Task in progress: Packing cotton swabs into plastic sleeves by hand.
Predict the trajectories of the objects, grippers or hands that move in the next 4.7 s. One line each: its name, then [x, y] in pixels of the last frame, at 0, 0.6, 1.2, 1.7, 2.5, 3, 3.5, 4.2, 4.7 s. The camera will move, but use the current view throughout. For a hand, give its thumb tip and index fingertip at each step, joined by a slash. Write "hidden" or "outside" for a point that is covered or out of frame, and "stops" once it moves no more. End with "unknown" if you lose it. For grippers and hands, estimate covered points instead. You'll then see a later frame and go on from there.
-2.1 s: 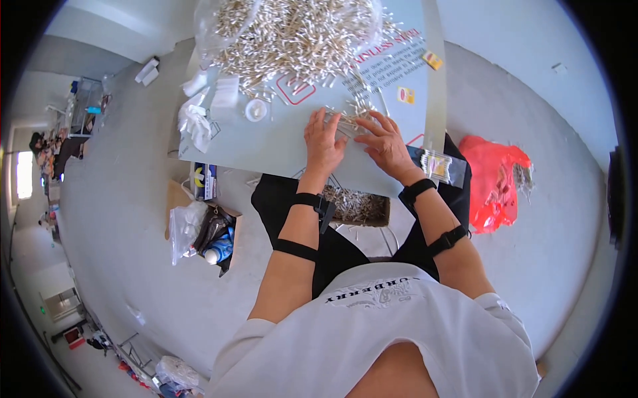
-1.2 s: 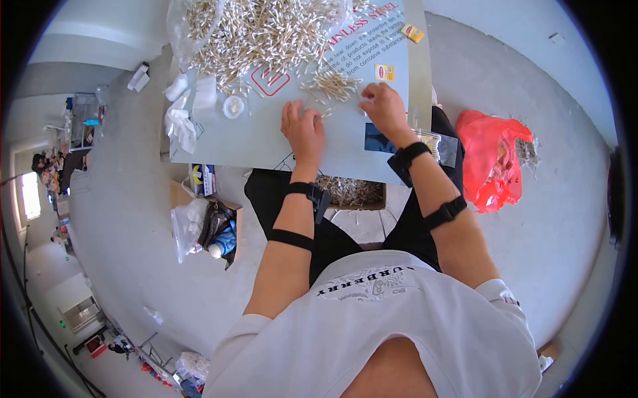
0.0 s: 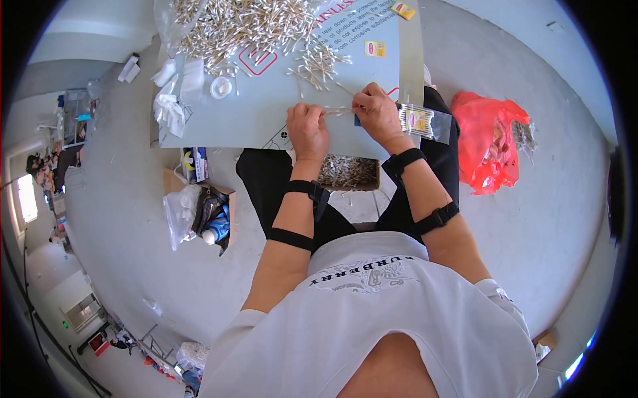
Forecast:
lined-up bunch of cotton swabs: [338, 110] [342, 111] [342, 110] [343, 110] [341, 107] [342, 106] [349, 96] [343, 106] [346, 105]
left hand: [320, 118]/[322, 112] [352, 126]/[331, 98] [302, 87]/[295, 84] [282, 76]/[281, 80] [325, 92]/[321, 86] [327, 97]/[328, 90] [354, 114]/[336, 79] [317, 81]/[314, 74] [331, 92]/[333, 90]
right hand: [358, 107]/[358, 106] [351, 106]/[356, 96] [326, 91]/[333, 85] [336, 71]/[339, 73] [358, 99]/[353, 95] [363, 100]/[360, 94] [367, 109]/[369, 106] [367, 113]/[369, 112] [359, 92]/[365, 90]

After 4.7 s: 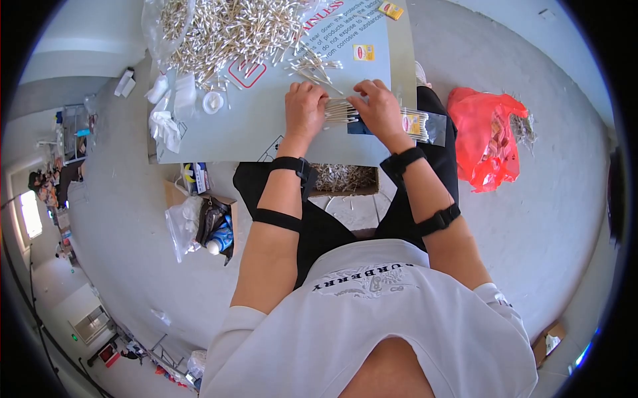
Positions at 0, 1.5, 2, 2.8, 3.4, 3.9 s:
left hand: [324, 99]/[325, 97] [346, 133]/[325, 100] unknown
right hand: [351, 98]/[357, 95] [367, 117]/[364, 109] [359, 123]/[357, 114] [357, 125]/[355, 115] [354, 110]/[352, 100] [354, 110]/[351, 100]

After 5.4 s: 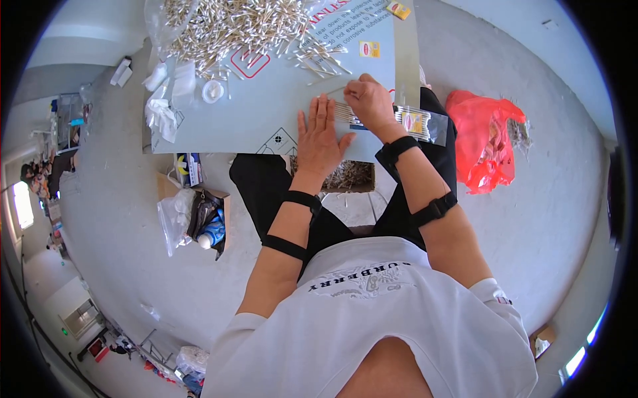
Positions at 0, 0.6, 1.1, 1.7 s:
right hand: [348, 95]/[345, 92] [328, 70]/[327, 69] [326, 71]/[326, 71] [345, 91]/[347, 93]

